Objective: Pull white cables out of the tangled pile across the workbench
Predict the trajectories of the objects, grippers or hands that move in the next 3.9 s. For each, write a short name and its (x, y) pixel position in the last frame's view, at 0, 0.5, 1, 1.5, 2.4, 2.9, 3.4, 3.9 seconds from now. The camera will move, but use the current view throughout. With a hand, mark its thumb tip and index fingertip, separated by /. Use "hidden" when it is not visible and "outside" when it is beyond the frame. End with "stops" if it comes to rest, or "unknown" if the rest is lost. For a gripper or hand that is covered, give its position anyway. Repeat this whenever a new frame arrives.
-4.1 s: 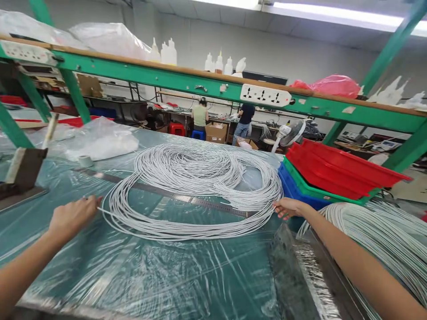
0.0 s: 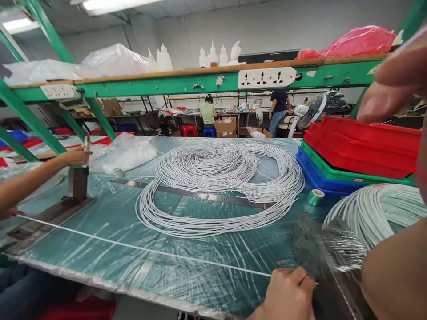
single white cable: (147, 250) (134, 245) (149, 245) (162, 243) (164, 242) (163, 242) (157, 244) (159, 258)
left hand: (311, 302)/(309, 296) (308, 298)/(310, 296) (305, 286)/(312, 288) (304, 281)/(312, 286) (303, 279)/(312, 285) (303, 279)/(313, 287) (305, 281)/(313, 289) (306, 282)/(313, 288)

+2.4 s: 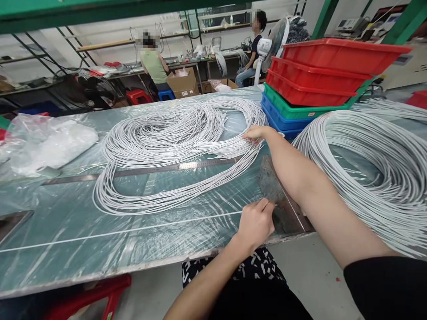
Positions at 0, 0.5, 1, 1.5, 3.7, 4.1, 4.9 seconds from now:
single white cable: (127, 231) (126, 231) (118, 236) (127, 246) (110, 183) stops
left hand: (264, 210)/(270, 212) (264, 210)/(271, 212) (265, 211)/(271, 214) (266, 211)/(271, 213) (87, 194)/(96, 186) (98, 203)/(100, 192) unknown
right hand: (240, 140)/(245, 140) (241, 140)/(246, 140) (240, 141)/(244, 142) (240, 141)/(243, 142) (262, 133)/(267, 133) unknown

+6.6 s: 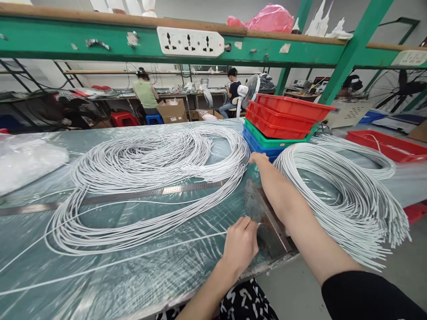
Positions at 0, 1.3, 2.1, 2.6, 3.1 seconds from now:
single white cable: (120, 261) (114, 270) (117, 266) (117, 263) (116, 263)

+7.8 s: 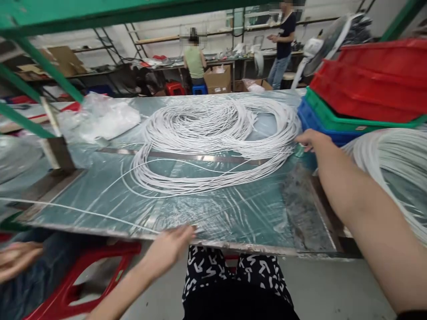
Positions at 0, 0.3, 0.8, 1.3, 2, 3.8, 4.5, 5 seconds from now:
single white cable: (87, 212) (158, 193) (175, 198) (172, 197) (172, 199) (167, 197) stops
left hand: (190, 233)/(192, 237) (278, 219)/(281, 218) (289, 217)/(292, 222) (288, 219)/(293, 223) (284, 219)/(293, 223) stops
right hand: (296, 141)/(301, 144) (294, 142)/(300, 141) (292, 140)/(299, 139) (291, 140)/(299, 138) (289, 140)/(298, 139) (285, 147)/(295, 144) (293, 146)/(298, 143) unknown

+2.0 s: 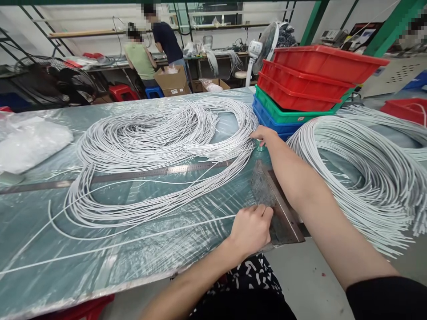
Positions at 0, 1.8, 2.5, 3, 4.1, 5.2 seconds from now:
single white cable: (123, 244) (115, 243) (112, 247) (112, 247) (109, 236) (70, 248)
left hand: (257, 221)/(264, 222) (258, 220)/(265, 222) (256, 219)/(264, 221) (257, 220)/(264, 221) (234, 158)/(236, 163) (170, 183)/(168, 191)

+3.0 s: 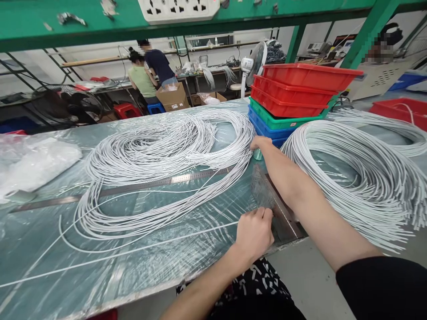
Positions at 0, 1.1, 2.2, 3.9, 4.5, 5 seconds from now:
single white cable: (123, 254) (123, 242) (86, 256) hidden hidden hidden
looped bundle of white cables: (172, 212) (172, 212) (172, 212) (177, 209) (182, 211) (184, 212)
left hand: (259, 223)/(266, 224) (233, 164)/(235, 169) (175, 192)/(174, 200) (204, 198)/(195, 183) (204, 202)/(207, 196) (208, 203)/(208, 195)

